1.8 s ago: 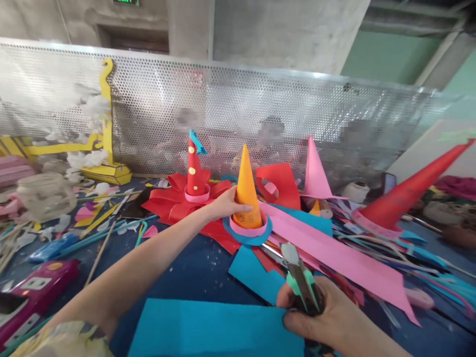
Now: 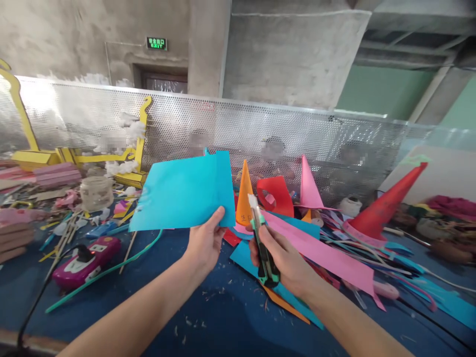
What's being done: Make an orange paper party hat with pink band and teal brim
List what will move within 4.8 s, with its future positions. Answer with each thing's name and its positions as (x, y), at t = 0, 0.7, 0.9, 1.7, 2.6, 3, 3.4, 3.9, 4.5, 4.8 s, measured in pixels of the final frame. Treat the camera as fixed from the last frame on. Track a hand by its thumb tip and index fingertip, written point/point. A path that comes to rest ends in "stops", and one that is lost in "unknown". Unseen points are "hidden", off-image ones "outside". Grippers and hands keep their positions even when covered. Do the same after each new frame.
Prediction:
large teal paper sheet: (187, 193) (196, 194) (183, 193) (167, 198) (177, 207) stops
black and green utility knife: (263, 243) (237, 236) (246, 238) (247, 243) (244, 249) (244, 250) (245, 249) (246, 250) (249, 248) (252, 248)
left hand: (226, 209)/(217, 203) (215, 208)/(228, 213) (207, 205)/(216, 204) (197, 204)/(196, 203) (203, 206)/(202, 206) (202, 205)/(201, 205) (202, 206)/(200, 205) (204, 205)/(199, 202) (220, 213)/(215, 204) (220, 212)/(213, 203)
right hand: (257, 225)/(248, 236) (233, 244)/(228, 227) (249, 230)/(241, 229) (246, 248)/(241, 254) (253, 261)/(245, 241) (254, 262)/(246, 241) (255, 262)/(247, 242) (256, 262)/(247, 242) (259, 260)/(251, 239) (260, 266)/(253, 240)

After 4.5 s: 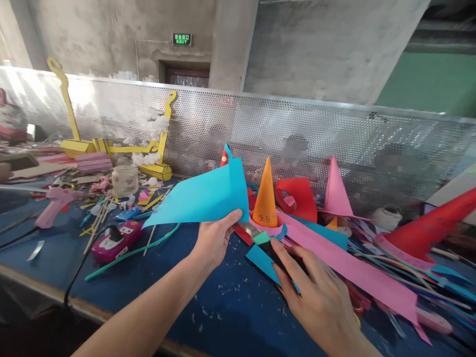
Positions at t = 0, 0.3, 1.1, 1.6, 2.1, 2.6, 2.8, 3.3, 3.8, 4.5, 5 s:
large teal paper sheet: (202, 198) (199, 198) (194, 205) (186, 213) (186, 230) (180, 232) (180, 236) stops
black and green utility knife: (271, 250) (274, 250) (276, 266) (266, 268) (255, 284) (255, 288) (253, 294) (254, 293) (260, 295) (252, 289) (246, 282)
left hand: (242, 210)/(236, 200) (243, 210)/(234, 200) (244, 220)/(240, 214) (234, 230)/(228, 231) (227, 272)/(232, 277) (226, 251)/(227, 236) (226, 258)/(228, 241) unknown
right hand: (281, 264)/(274, 241) (282, 271)/(277, 243) (287, 283)/(280, 257) (279, 285)/(265, 256) (273, 300)/(250, 274) (268, 304)/(251, 279) (268, 310)/(250, 281) (274, 307)/(251, 281) (278, 313)/(259, 284) (267, 303)/(248, 277) (262, 298)/(244, 269)

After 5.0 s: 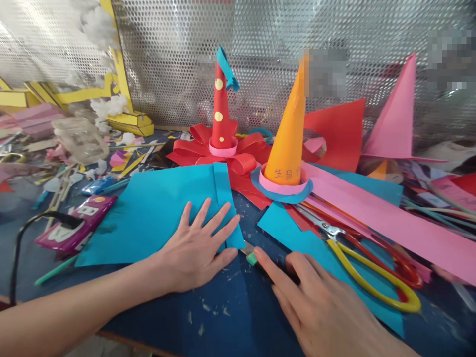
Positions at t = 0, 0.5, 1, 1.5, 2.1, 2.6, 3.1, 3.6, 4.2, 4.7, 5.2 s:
large teal paper sheet: (165, 212) (166, 213) (166, 213) (166, 214) (166, 214) (164, 228) (158, 260) (162, 255) (160, 255) (164, 252) (165, 253)
black and green utility knife: (261, 267) (265, 267) (259, 261) (260, 262) (267, 251) (309, 281) (330, 307) (358, 354) (286, 314) (285, 308) (280, 298)
right hand: (285, 286)/(258, 250) (287, 285)/(258, 246) (287, 286)/(258, 245) (286, 283)/(258, 243) (288, 275)/(264, 238) (313, 256)/(284, 236) (320, 276)/(289, 250) outside/(330, 321) (298, 343)/(264, 298) (300, 336)/(263, 284) (304, 336)/(264, 278)

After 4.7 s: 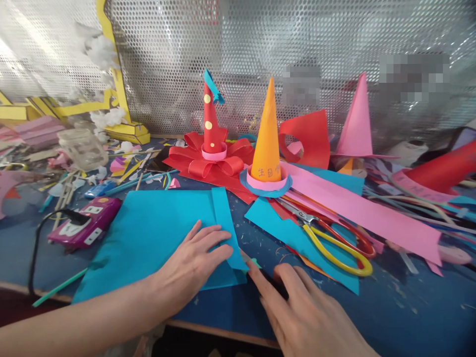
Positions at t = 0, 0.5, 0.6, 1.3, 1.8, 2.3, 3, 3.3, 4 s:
large teal paper sheet: (164, 239) (164, 240) (165, 241) (163, 242) (165, 242) (172, 251) stops
black and green utility knife: (265, 277) (262, 269) (262, 270) (259, 264) (257, 265) (258, 272) (257, 277) (251, 270) (246, 259)
left hand: (220, 257)/(232, 258) (217, 258)/(231, 256) (219, 258)/(232, 257) (217, 257)/(230, 258) (218, 248)/(227, 228) (221, 243)/(225, 244) (233, 245)/(229, 213) stops
right hand: (277, 297)/(247, 259) (281, 298)/(248, 254) (283, 298)/(249, 255) (275, 288)/(246, 249) (269, 279)/(255, 250) (277, 293)/(256, 262) (276, 297)/(254, 263) (270, 288)/(250, 252) (267, 278)/(246, 244)

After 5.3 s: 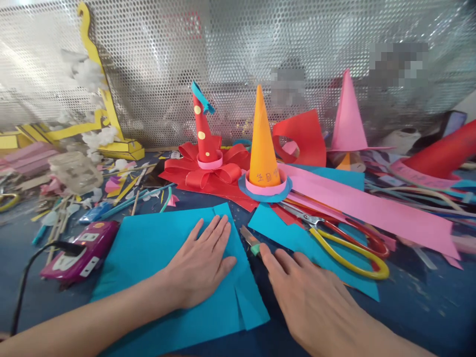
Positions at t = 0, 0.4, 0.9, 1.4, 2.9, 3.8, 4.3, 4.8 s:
large teal paper sheet: (176, 273) (173, 275) (171, 283) (174, 278) (175, 266) (173, 262) stops
black and green utility knife: (262, 257) (275, 260) (280, 262) (263, 262) (243, 246) (251, 251) (242, 237) (241, 234)
left hand: (237, 258)/(233, 226) (208, 251)/(224, 220) (218, 230)/(232, 215) (218, 237)/(230, 219) (213, 245)/(233, 219) (214, 233)/(234, 214) (214, 238)/(236, 215) (214, 239)/(235, 215)
right hand: (285, 280)/(256, 246) (291, 277)/(271, 249) (296, 275)/(272, 250) (278, 273)/(256, 250) (259, 254)/(239, 231) (269, 273)/(247, 244) (252, 240)/(239, 224) (255, 240)/(239, 221)

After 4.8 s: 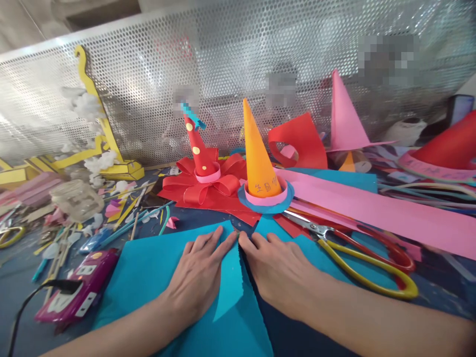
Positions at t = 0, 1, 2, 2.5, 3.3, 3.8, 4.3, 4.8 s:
large teal paper sheet: (171, 292) (174, 290) (182, 319) (182, 319) (182, 319) (183, 312) (187, 324) (183, 343)
black and green utility knife: (244, 255) (246, 256) (291, 254) hidden hidden hidden hidden hidden
narrow teal paper strip: hidden hidden (193, 256) (215, 232) (304, 292) (301, 285) (297, 279) (270, 292)
left hand: (216, 262)/(237, 233) (217, 264)/(238, 234) (210, 229)/(212, 223) (234, 254)/(233, 244) (208, 273)/(213, 227) (219, 262)/(212, 218) (219, 229)/(219, 230) (223, 237)/(227, 233)
right hand: (260, 261)/(241, 240) (261, 259)/(242, 238) (304, 262)/(284, 246) (246, 247)/(260, 261) (283, 256)/(276, 244) (286, 257)/(277, 228) (287, 254)/(277, 233) (261, 265)/(256, 246)

